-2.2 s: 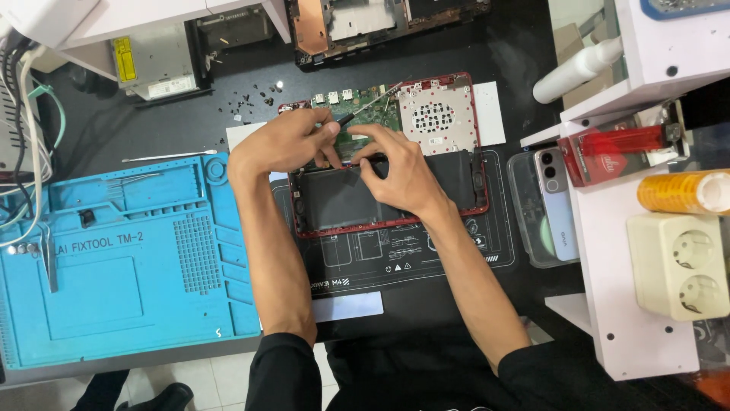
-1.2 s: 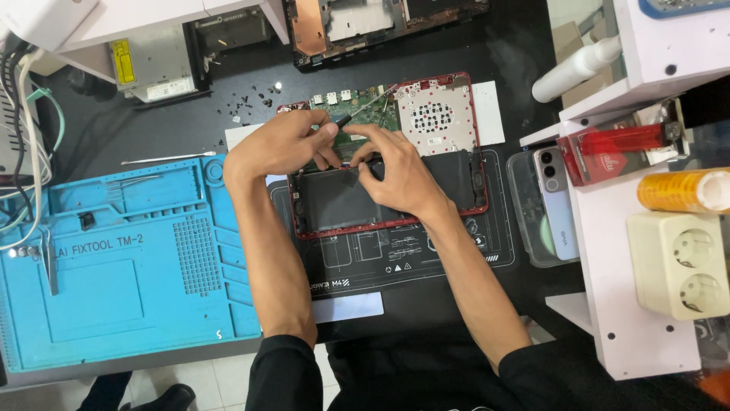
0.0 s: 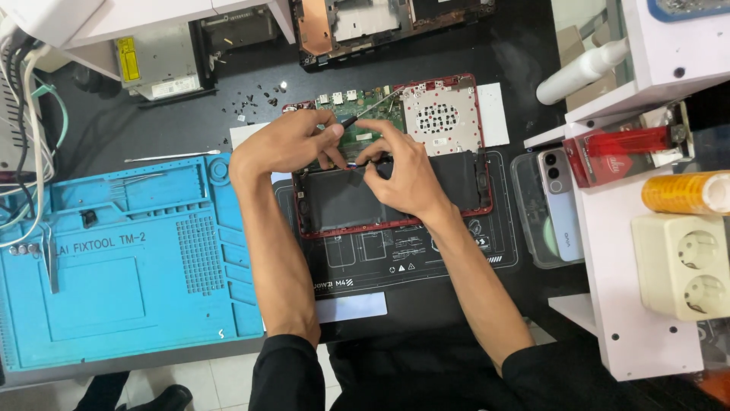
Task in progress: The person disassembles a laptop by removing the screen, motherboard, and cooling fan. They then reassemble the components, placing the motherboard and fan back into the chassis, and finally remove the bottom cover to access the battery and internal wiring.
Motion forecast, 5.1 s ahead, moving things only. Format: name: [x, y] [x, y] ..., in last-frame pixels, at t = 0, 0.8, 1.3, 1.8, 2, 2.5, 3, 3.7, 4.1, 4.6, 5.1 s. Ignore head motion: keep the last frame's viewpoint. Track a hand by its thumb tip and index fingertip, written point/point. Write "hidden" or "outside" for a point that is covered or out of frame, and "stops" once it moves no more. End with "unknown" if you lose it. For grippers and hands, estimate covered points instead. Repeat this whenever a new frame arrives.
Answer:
black-handled screwdriver: [350, 120] [362, 110] [398, 98] [484, 111] [493, 116] [518, 131] [527, 127] [540, 121] [563, 136] hidden hidden
left hand: [341, 127]/[333, 145] [344, 120]/[340, 133] [401, 100]/[394, 87] [481, 100]/[478, 99] [493, 107]/[487, 104] [519, 134]/[518, 125] [526, 118]/[526, 110] [535, 124]/[535, 110] [568, 144]/[567, 130] [534, 122]/[550, 107] [523, 132]/[530, 128]
right hand: [369, 166]/[358, 123] [391, 159]/[378, 135] [480, 165]/[491, 147] [484, 169]/[493, 140] [485, 168]/[493, 144] [489, 169]/[498, 144] [489, 171]/[501, 147] [487, 171]/[501, 150] [489, 171]/[501, 146] [488, 170]/[502, 148] [490, 167]/[504, 141]

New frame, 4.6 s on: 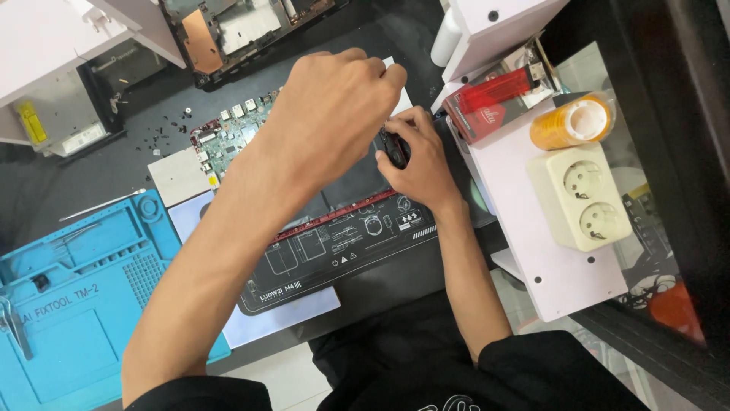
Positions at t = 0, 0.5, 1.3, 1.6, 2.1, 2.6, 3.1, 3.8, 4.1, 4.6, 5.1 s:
black-handled screwdriver: hidden hidden hidden hidden hidden hidden hidden [315, 124] [228, 131] [171, 182] [208, 180]
left hand: [368, 106]/[373, 89] [373, 116]/[376, 111] [378, 111]/[376, 104] [390, 107]/[384, 101] [378, 106]/[377, 99] [366, 105]/[362, 95] [362, 120]/[364, 97] [304, 118]/[291, 116] [219, 137]/[208, 134] [149, 185]/[141, 180] [192, 177]/[186, 174]
right hand: [381, 154]/[385, 130] [380, 151]/[383, 123] [379, 152]/[383, 110] [374, 151]/[377, 120] [377, 153]/[384, 115] [375, 150]/[383, 122] [383, 143]/[386, 125] [384, 138]/[383, 131] [378, 142]/[382, 137] [321, 148]/[328, 142] [275, 179]/[266, 169]

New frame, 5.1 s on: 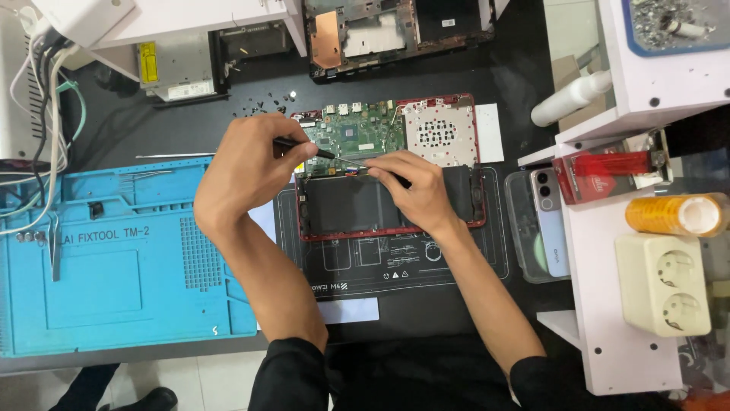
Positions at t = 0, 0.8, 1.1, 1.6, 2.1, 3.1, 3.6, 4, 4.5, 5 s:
black-handled screwdriver: [324, 153] [282, 130] [274, 135] [300, 115] [303, 113] [242, 78] [242, 76] [245, 76] [260, 81] [265, 115]
flat black laptop battery: [382, 201] [389, 201] [387, 203] [400, 191] [395, 148] [392, 2] [389, 4] [392, 12] [399, 30] [399, 30]
left hand: [313, 146]/[306, 141] [276, 126]/[272, 135] [275, 124]/[272, 136] [291, 129]/[280, 133] [306, 123]/[296, 127] [248, 100]/[236, 106] [245, 98]/[234, 107] [245, 98]/[236, 106] [236, 89]/[246, 114] [252, 133]/[253, 143]
right hand: [373, 172]/[370, 161] [427, 231]/[428, 170] [431, 209]/[436, 180] [454, 176]/[453, 162] [468, 136]/[463, 123] outside outside unknown

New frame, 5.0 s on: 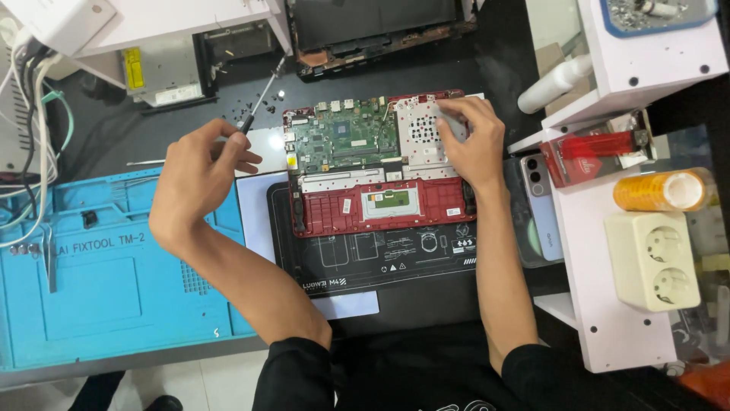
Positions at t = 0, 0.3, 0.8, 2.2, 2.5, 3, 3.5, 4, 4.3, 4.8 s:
black-handled screwdriver: [251, 116] [230, 174] [238, 240] [252, 230] stops
left hand: [239, 136]/[241, 146] [226, 190]/[222, 193] [242, 253]/[235, 250] [389, 171]/[381, 158] [390, 178]/[383, 160] [320, 172]/[312, 157] [305, 181]/[298, 174] [296, 172]/[294, 165] [298, 128]/[298, 107] [304, 131]/[300, 121]
right hand: [440, 121]/[440, 103] [435, 124]/[433, 108] [404, 145]/[402, 126] [400, 160]/[399, 119] [400, 156]/[400, 118] [396, 160]/[400, 117] stops

